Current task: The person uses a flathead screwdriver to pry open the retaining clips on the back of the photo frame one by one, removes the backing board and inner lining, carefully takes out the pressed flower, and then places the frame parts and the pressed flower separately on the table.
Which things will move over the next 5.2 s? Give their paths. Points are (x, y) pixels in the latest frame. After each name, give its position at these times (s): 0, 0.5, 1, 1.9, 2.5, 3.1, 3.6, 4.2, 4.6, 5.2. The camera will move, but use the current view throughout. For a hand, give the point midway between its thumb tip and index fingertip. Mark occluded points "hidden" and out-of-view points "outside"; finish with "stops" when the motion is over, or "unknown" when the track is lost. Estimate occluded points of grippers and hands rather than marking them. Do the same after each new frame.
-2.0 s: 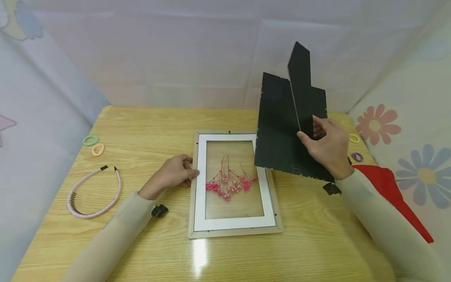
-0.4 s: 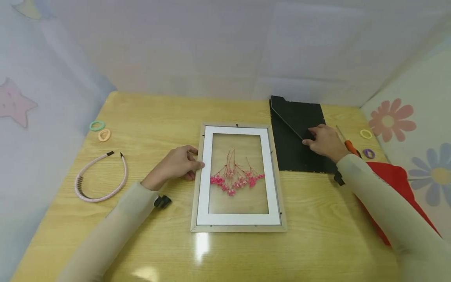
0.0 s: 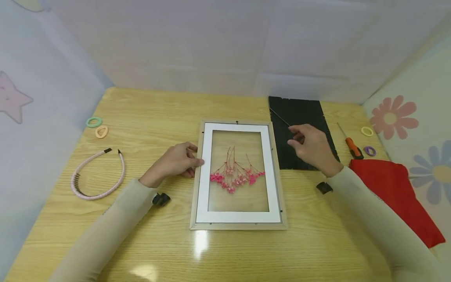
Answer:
small pink pressed flower sprig: (258, 172) (259, 172) (258, 168) (290, 163) (292, 180) (293, 182) stops
bright pink pressed flower sprig: (252, 177) (252, 177) (252, 177) (252, 177) (252, 177) (252, 177) (252, 177) (250, 179) (253, 177) (258, 165)
right hand: (283, 139) (255, 172) (254, 169) (288, 169) (292, 184) (293, 184) (271, 167) (242, 172) (243, 171) (252, 159)

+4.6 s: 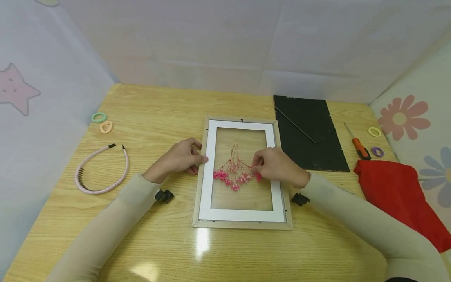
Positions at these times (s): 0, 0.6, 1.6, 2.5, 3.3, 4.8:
bright pink pressed flower sprig: (257, 175) (263, 163) (312, 163) (309, 179) hidden hidden
right hand: (247, 170) (256, 157) (308, 157) (304, 174) (254, 165) (247, 166)

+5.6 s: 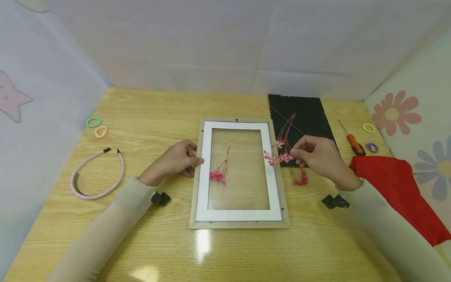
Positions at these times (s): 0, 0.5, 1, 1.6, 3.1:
large pale pink pressed flower sprig: (281, 148) (320, 152) (324, 167) (317, 180) hidden
right hand: (286, 153) (326, 155) (330, 171) (324, 180) (225, 162)

